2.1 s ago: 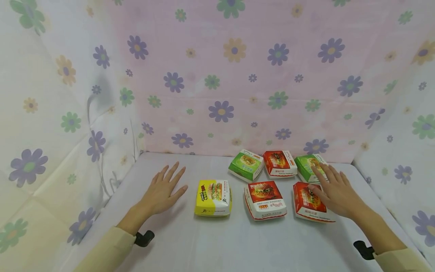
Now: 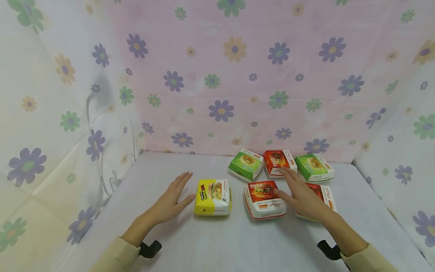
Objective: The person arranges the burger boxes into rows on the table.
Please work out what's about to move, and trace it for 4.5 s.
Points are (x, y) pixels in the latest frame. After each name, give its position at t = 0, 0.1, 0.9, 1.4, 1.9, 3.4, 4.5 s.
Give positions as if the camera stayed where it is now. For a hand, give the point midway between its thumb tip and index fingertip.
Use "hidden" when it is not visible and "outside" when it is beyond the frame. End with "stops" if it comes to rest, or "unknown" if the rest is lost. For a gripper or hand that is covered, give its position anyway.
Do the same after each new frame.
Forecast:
right hand: (272, 180) (269, 180) (247, 179) (232, 178) (222, 178) (218, 184) (220, 199)

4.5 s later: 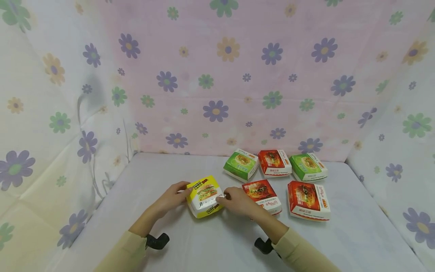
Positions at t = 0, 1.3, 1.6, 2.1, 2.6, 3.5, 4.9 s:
yellow burger box: (205, 196) (205, 196) (206, 196) (204, 197) (204, 198) (203, 188) (201, 165)
left hand: (188, 187) (185, 195) (186, 195) (188, 190) (188, 190) (187, 181) (185, 158)
right hand: (215, 200) (212, 187) (212, 189) (213, 197) (213, 199) (212, 186) (207, 164)

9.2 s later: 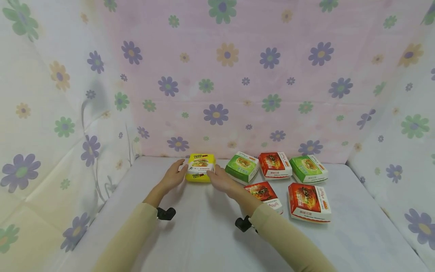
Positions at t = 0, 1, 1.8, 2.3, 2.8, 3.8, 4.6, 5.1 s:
left hand: (182, 162) (190, 174) (205, 185) (217, 190) (226, 193) (238, 193) stops
right hand: (205, 168) (217, 179) (250, 184) (264, 182) (265, 182) (262, 184) (261, 185) (262, 188)

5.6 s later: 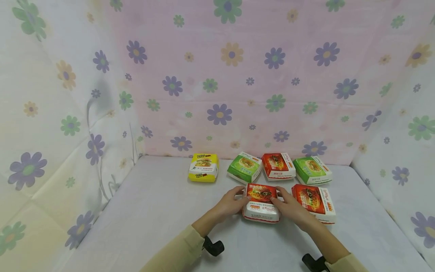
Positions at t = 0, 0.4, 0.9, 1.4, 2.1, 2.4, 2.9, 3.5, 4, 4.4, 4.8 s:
red and white burger box: (261, 202) (262, 202) (261, 202) (262, 203) (261, 202) (259, 202) (256, 202) (246, 201) (236, 202) (230, 202) (221, 204)
left hand: (245, 193) (243, 193) (243, 196) (244, 199) (244, 197) (243, 198) (238, 198) (229, 197) (219, 198) (214, 198) (204, 199)
right hand: (267, 192) (270, 196) (270, 201) (270, 203) (268, 202) (268, 202) (264, 201) (256, 201) (247, 202) (241, 202) (232, 204)

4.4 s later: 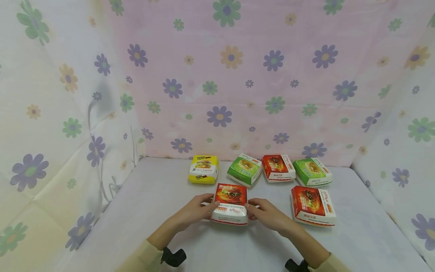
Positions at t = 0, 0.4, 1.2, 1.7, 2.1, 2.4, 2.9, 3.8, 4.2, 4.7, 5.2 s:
red and white burger box: (230, 204) (221, 206) (201, 208) (194, 209) stops
left hand: (213, 199) (204, 201) (184, 202) (177, 204) (176, 206) (176, 206) (176, 207) (177, 188) (192, 183) (208, 168) (223, 165)
right hand: (241, 204) (232, 206) (212, 209) (205, 211) (203, 213) (203, 214) (203, 215) (225, 206) (239, 200) (255, 184) (256, 162)

